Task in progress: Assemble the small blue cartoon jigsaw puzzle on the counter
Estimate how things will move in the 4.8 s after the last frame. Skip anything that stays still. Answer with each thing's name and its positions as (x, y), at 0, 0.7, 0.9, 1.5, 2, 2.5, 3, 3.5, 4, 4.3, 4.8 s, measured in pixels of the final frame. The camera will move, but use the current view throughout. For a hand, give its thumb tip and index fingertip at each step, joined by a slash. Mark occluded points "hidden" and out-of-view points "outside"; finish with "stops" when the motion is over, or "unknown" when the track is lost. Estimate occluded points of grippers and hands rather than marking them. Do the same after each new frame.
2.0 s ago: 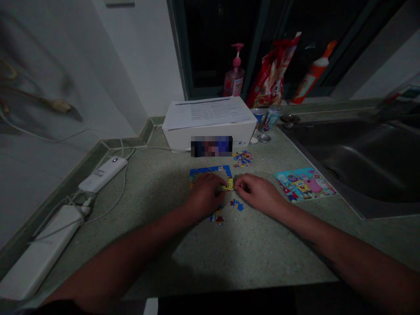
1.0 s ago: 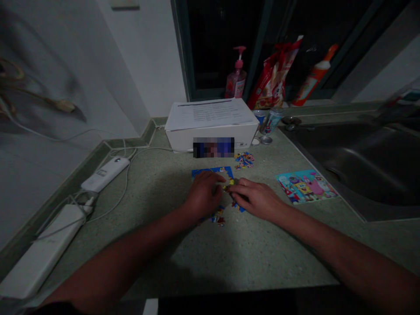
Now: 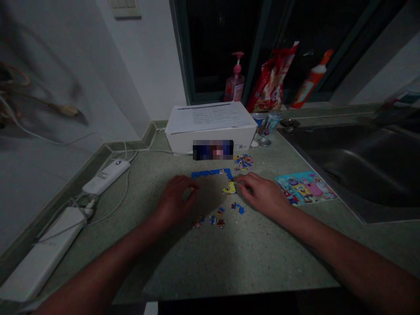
left hand: (194, 190)/(198, 190) (201, 201)/(206, 203) (202, 202)/(205, 206) (211, 218)/(214, 219) (207, 215)/(209, 218) (197, 223)/(196, 221) (203, 219)/(203, 222) (205, 211)/(207, 212) (206, 217)/(207, 216) (204, 215)/(206, 213) (208, 214)/(206, 216)
right hand: (241, 185)/(235, 182) (241, 185)/(236, 185) (241, 185)/(236, 185) (241, 185)/(235, 184) (241, 186)/(235, 184) (240, 186)/(236, 185) (241, 185)/(236, 185) (241, 186)/(236, 186) (241, 186)/(236, 185) (241, 185)/(236, 185) (235, 193)/(230, 193)

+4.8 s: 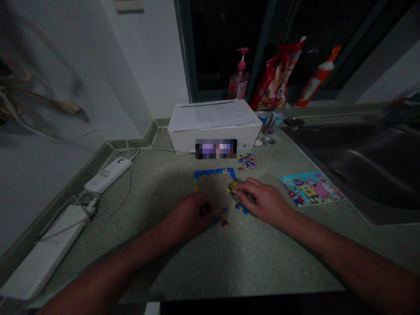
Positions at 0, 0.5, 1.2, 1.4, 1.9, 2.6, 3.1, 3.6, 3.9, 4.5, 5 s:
blue and yellow jigsaw piece: (217, 213) (221, 213) (228, 208) (228, 208) (226, 205) (225, 190) stops
left hand: (211, 214)/(210, 216) (220, 217)/(218, 217) (222, 214)/(226, 210) (224, 216)/(228, 212) (220, 208)/(224, 205) (219, 193)/(224, 188) (220, 195)/(224, 189) (219, 196)/(225, 191) (221, 196)/(227, 193) (221, 195)/(226, 191) (222, 195)/(225, 190)
right hand: (239, 193)/(234, 193) (227, 214)/(225, 216) (229, 209)/(233, 214) (230, 211)/(231, 215) (234, 202)/(234, 207) (241, 188)/(236, 189) (238, 194)/(232, 193) stops

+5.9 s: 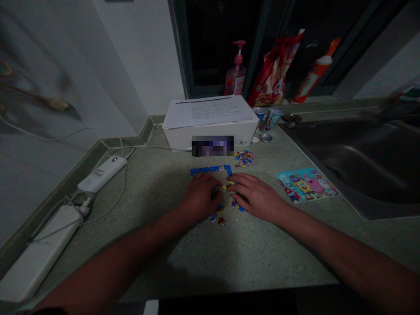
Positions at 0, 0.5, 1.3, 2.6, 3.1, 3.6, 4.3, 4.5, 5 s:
blue and yellow jigsaw piece: (220, 189) (221, 189) hidden (225, 243) stops
dark blue and yellow jigsaw piece: hidden hidden hidden (214, 219) (215, 216) (215, 214) (216, 213) (216, 212) (215, 203)
left hand: (217, 194)/(221, 187) (220, 191)/(221, 188) (229, 234)/(226, 236) (217, 222)/(211, 217) (211, 218)/(210, 215) (208, 218)/(213, 214) (213, 219)/(215, 213) (213, 219)/(214, 215) (211, 206)/(215, 208)

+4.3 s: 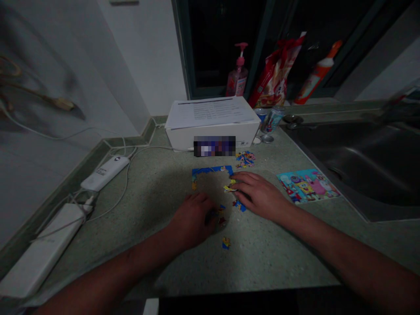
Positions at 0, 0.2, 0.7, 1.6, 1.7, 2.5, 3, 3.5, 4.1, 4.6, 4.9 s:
dark blue and yellow jigsaw piece: (217, 213) (217, 212) (217, 203) (222, 187) stops
left hand: (214, 218)/(216, 213) (215, 219)/(215, 215) (212, 205)/(217, 208) (217, 186)/(221, 185) (218, 187)/(222, 187) (216, 194)/(223, 186) (217, 194)/(223, 189) (218, 194)/(224, 192) (219, 194)/(223, 195) stops

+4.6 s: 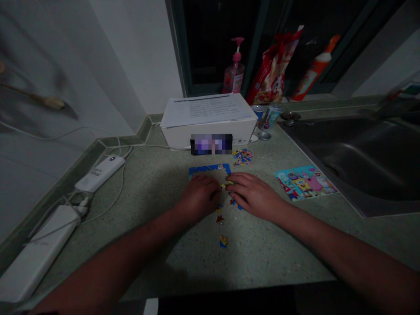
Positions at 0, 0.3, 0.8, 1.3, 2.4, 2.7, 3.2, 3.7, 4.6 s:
left hand: (217, 192)/(220, 194) (217, 192)/(219, 195) (214, 191)/(217, 191) (216, 191)/(219, 192) (197, 187)/(201, 189) (214, 209)/(215, 209) (219, 215)/(220, 211) (209, 201)/(213, 202) (190, 212)/(194, 213)
right hand: (232, 193)/(226, 192) (232, 193)/(226, 193) (232, 192)/(225, 190) (232, 193)/(226, 192) (240, 180)/(235, 180) (239, 180)/(235, 181) (239, 181)/(236, 183) (239, 181)/(236, 184) (238, 183)/(235, 186)

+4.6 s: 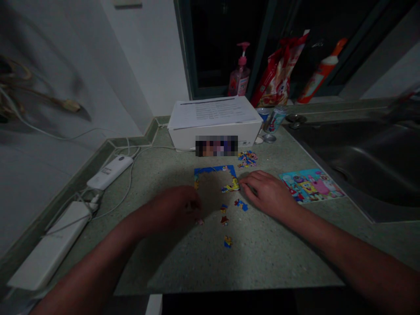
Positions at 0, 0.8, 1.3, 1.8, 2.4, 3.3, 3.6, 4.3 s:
red and blue jigsaw piece: (199, 221) (204, 217) (226, 205) (228, 206) (234, 203) (234, 201) (225, 191) (222, 190)
left hand: (196, 211)/(200, 213) (200, 219)/(201, 224) (221, 206)/(223, 210) (225, 207)/(227, 207) (227, 214)/(235, 207) (227, 212)/(235, 201) (218, 195)/(221, 192) (217, 190)/(220, 188)
right hand: (243, 184)/(240, 187) (243, 185)/(239, 188) (228, 208)/(227, 207) (228, 209)/(230, 210) (232, 207)/(231, 210) (229, 204)/(229, 208) (236, 192)/(231, 193) (233, 199)/(226, 193)

